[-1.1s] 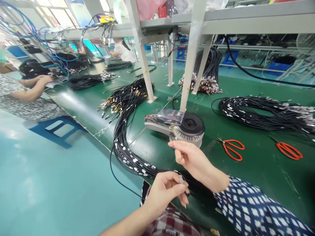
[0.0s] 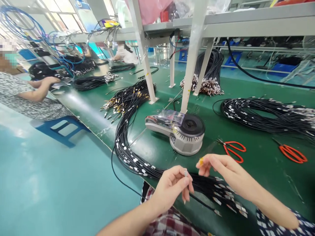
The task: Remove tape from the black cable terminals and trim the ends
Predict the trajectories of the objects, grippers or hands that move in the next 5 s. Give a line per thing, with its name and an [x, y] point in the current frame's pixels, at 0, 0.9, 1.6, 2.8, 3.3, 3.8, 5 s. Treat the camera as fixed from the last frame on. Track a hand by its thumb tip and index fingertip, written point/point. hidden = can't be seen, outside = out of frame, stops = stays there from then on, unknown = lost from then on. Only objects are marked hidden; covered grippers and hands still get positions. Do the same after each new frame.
black cable with metal terminal: [186, 174] [196, 174] [199, 173] [202, 179] stops
small yellow tape piece: [201, 161] [211, 185] [216, 177] [202, 182] [201, 180] [204, 180] [201, 179]
left hand: [191, 176]/[188, 181] [212, 184]/[204, 188] [207, 178]/[201, 174] [204, 187]/[202, 174] [204, 184]/[201, 173] [207, 184]/[196, 178] [204, 185]/[196, 183]
right hand: [206, 155]/[199, 170] [212, 179]/[204, 181] [217, 176]/[216, 180] [202, 179]/[205, 186] [201, 177]/[204, 185] [209, 176]/[203, 179] [200, 177]/[202, 182]

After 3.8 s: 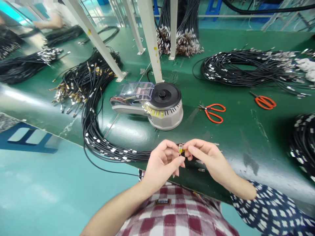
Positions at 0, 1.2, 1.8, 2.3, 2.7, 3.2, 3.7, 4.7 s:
black cable with metal terminal: [181, 149] [178, 152] [174, 150] [170, 149] [182, 149] [184, 146] [194, 129] [193, 197]
black cable with metal terminal: hidden hidden hidden hidden hidden hidden [208, 144] [194, 160]
small yellow tape piece: [182, 153] [178, 153] [174, 151] [170, 150] [182, 151] [189, 138] [195, 128] [194, 197]
left hand: [187, 155]/[177, 151] [183, 157]/[178, 156] [177, 154]/[175, 156] [172, 150]/[172, 156] [185, 154]/[180, 155] [186, 148]/[189, 148] [178, 146]/[182, 145] [147, 148]/[158, 145]
right hand: [188, 146]/[184, 150] [178, 151]/[182, 154] [175, 149]/[176, 152] [170, 146]/[172, 148] [186, 141]/[184, 146] [199, 147]/[198, 150] [209, 146]/[208, 148] [205, 159]/[197, 162]

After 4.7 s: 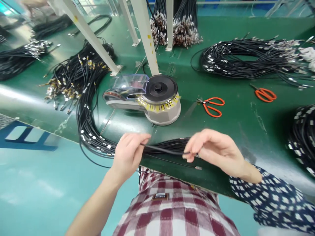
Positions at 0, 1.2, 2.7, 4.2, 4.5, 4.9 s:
orange-handled long-nose snips: [264, 94] [264, 94] [231, 130] [212, 176] [216, 169] [215, 172]
black cable with metal terminal: [191, 155] [202, 161] [181, 153] [185, 170] stops
left hand: [144, 143]/[154, 141] [198, 163]/[200, 167] [177, 154]/[181, 155] [178, 170]/[185, 168] stops
right hand: [201, 153]/[193, 157] [211, 156]/[207, 160] [226, 130]/[227, 136] [210, 177]/[225, 174] [215, 170]/[229, 171] [215, 171]/[229, 174]

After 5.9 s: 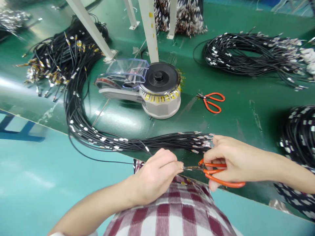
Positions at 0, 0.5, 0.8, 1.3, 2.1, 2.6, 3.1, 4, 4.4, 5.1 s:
orange-handled long-nose snips: [217, 172] [216, 173] [224, 151] [203, 112] [205, 107] [205, 107] [202, 109] [211, 149] [212, 155] [210, 159]
black cable with metal terminal: [185, 168] [185, 168] [183, 160] [173, 141] [168, 138] [167, 137] [173, 136] [180, 148] [181, 153] [182, 156]
left hand: [179, 168]/[185, 168] [178, 168]/[186, 167] [179, 159]/[181, 163] [173, 147]/[173, 148] [175, 145]/[168, 146] [174, 144]/[167, 146] [173, 141]/[177, 142] [182, 152]/[179, 153] [182, 157]/[180, 157] [181, 159]/[180, 160]
right hand: [208, 174]/[227, 170] [211, 170]/[226, 171] [204, 155]/[214, 158] [212, 114]/[206, 112] [168, 138]/[170, 140] [166, 138]/[169, 140] [204, 112]/[203, 109] [207, 149]/[212, 151] [207, 153]/[221, 155] [210, 157]/[225, 160]

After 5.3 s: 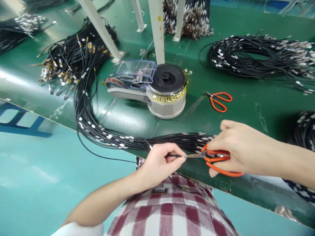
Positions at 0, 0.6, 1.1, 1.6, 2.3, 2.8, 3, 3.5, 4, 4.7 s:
orange-handled long-nose snips: [217, 161] [217, 162] [215, 164] [217, 165] [214, 121] [214, 116] stops
black cable with metal terminal: [187, 156] [188, 158] [189, 160] [188, 160] [176, 138] [169, 136] [168, 138] [166, 137] [168, 137] [169, 139]
left hand: [185, 159]/[185, 160] [184, 159]/[187, 162] [185, 160]/[186, 163] [185, 161]/[186, 163] [176, 141]/[177, 142] [173, 142]/[174, 144] [173, 144]/[174, 147] [173, 142]/[172, 148] [173, 142]/[174, 146] [174, 143]/[174, 149]
right hand: [216, 160]/[231, 164] [210, 161]/[229, 163] [210, 164]/[227, 163] [211, 161]/[227, 164] [211, 121]/[219, 125] [216, 113]/[214, 116] [202, 107]/[199, 108] [166, 139]/[169, 140] [173, 135]/[177, 138] [171, 141]/[175, 144]

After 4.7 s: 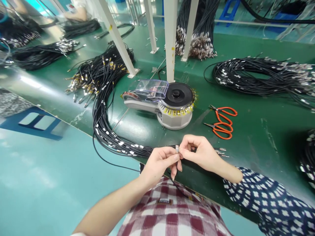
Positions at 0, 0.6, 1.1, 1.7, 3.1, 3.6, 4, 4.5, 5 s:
small yellow tape piece: hidden hidden hidden [195, 86] [177, 153] [178, 152] [177, 154] stops
left hand: [183, 154]/[182, 160] [181, 152]/[181, 158] [185, 154]/[183, 159] [184, 154]/[183, 158] [182, 154]/[179, 148] [181, 156]/[174, 151] [180, 155]/[175, 159] [181, 157]/[177, 158] [180, 159]/[176, 163]
right hand: [179, 152]/[183, 154] [195, 134]/[202, 144] [211, 87]/[204, 94] [198, 86]/[199, 88] [177, 150]/[181, 155] [180, 151]/[180, 155] [179, 151]/[179, 156] [178, 152]/[181, 157] [176, 156]/[176, 155]

